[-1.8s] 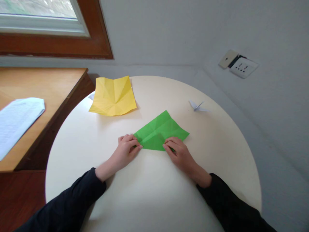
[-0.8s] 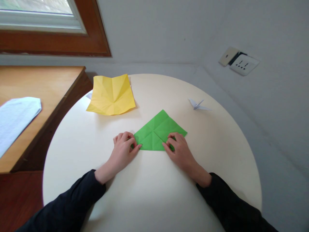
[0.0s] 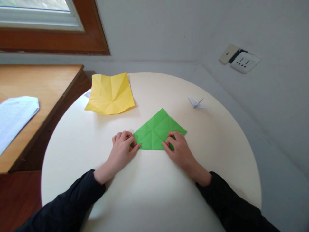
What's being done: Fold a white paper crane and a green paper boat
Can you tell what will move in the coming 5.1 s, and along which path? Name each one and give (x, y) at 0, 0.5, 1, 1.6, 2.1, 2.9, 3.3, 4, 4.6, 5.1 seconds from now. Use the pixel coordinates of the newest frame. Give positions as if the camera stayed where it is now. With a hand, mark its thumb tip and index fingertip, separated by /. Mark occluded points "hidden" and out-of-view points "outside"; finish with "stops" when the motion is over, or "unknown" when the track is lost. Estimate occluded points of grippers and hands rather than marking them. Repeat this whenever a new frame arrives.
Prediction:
left hand: (138, 144)/(135, 147) (138, 144)/(134, 147) (139, 144)/(134, 148) (138, 145)/(133, 147) (137, 145)/(132, 143) (159, 169)/(162, 151) (163, 177)/(161, 153) (155, 173)/(152, 153) (154, 171)/(149, 151) (154, 167)/(148, 149)

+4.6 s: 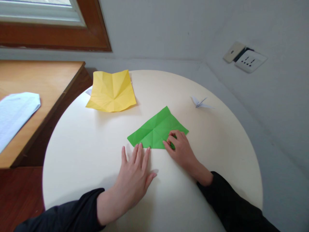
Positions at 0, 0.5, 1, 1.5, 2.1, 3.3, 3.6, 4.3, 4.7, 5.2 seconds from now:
green origami paper: (158, 130) (158, 130) (156, 132) (154, 133) (151, 133) (154, 137) (152, 134) (150, 133) stops
left hand: (155, 169)/(149, 149) (154, 166)/(149, 148) (159, 168)/(155, 148) (158, 169)/(157, 150) (145, 148)/(146, 135) (144, 151)/(149, 138) (144, 151)/(149, 138) (140, 150)/(148, 137) (143, 151)/(149, 138) (143, 151)/(149, 140)
right hand: (165, 141)/(167, 146) (165, 141)/(167, 146) (163, 142)/(163, 146) (164, 141)/(162, 135) (152, 157)/(150, 147) (168, 156)/(160, 158) (162, 146)/(169, 154) (157, 136)/(159, 139) stops

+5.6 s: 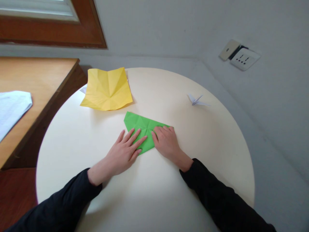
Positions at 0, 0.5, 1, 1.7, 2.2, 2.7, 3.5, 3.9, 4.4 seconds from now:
left hand: (140, 150)/(146, 138) (142, 150)/(148, 138) (141, 149)/(147, 138) (141, 150)/(147, 137) (141, 149)/(147, 138) (141, 149)/(147, 138) (141, 149)/(147, 138) (139, 147)/(146, 137) (133, 148)/(144, 142)
right hand: (152, 132)/(154, 135) (152, 131)/(154, 135) (150, 137)/(150, 126) (144, 166)/(143, 145) (143, 178)/(143, 146) (149, 188)/(143, 147) (151, 192)/(143, 145) (148, 179)/(143, 146) (171, 143)/(167, 132)

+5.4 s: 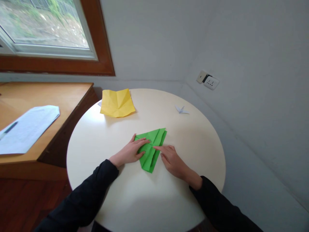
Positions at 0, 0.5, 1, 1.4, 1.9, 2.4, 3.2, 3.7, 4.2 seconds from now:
green origami paper: (152, 148) (152, 160) (148, 162) (148, 165) (148, 163) (148, 162) (148, 160) (149, 160) (151, 158)
left hand: (143, 152)/(150, 142) (142, 161)/(151, 159) (140, 187)/(144, 168) (133, 169)/(134, 172) (132, 163)/(127, 169) (129, 162)/(129, 160) (132, 167)/(131, 161) (132, 164)/(132, 160) (133, 165)/(133, 158)
right hand: (163, 154)/(152, 149) (169, 149)/(160, 148) (165, 160)/(161, 161) (162, 162)/(160, 165) (163, 157)/(160, 152) (165, 156)/(167, 148) (164, 159)/(165, 151) (168, 156)/(164, 150) (171, 153)/(166, 148)

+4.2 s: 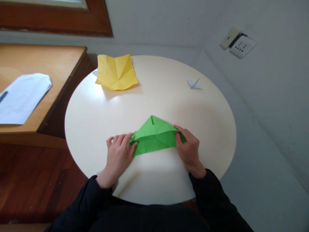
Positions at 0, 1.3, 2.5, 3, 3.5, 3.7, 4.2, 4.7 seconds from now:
green origami paper: (154, 136) (151, 139) (156, 140) (157, 137) (157, 111) stops
left hand: (135, 142)/(134, 135) (130, 138)/(132, 135) (124, 140)/(132, 137) (133, 142)/(136, 136) (138, 109)/(139, 111) (140, 107)/(140, 100) (139, 106)/(137, 109) (139, 107)/(138, 107)
right hand: (177, 132)/(172, 126) (176, 137)/(171, 128) (189, 132)/(177, 133) (183, 135)/(176, 131) (180, 112)/(179, 118) (175, 109)/(175, 108) (175, 108)/(175, 112) (175, 109)/(176, 113)

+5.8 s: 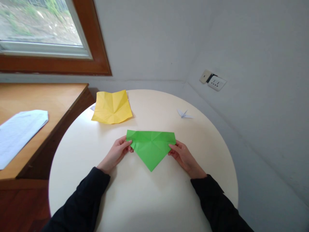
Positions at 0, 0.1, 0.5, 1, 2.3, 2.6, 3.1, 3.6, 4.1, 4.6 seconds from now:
green origami paper: (151, 148) (151, 148) (152, 152) (152, 151) (152, 136) (152, 138) (153, 140) (151, 141) (152, 142) (155, 139)
left hand: (134, 142)/(131, 145) (134, 141)/(132, 144) (132, 143)/(134, 141) (131, 145)/(133, 140) (134, 139)/(131, 148) (135, 141)/(137, 138) (140, 149)/(139, 139) (134, 144)/(138, 139) (137, 145)/(140, 140) (139, 146)/(143, 138)
right hand: (168, 145)/(167, 143) (168, 145)/(168, 143) (171, 145)/(170, 143) (172, 147)/(171, 144) (172, 140)/(169, 149) (172, 141)/(167, 139) (172, 142)/(168, 138) (165, 147)/(165, 138) (167, 144)/(164, 139) (168, 138)/(168, 134)

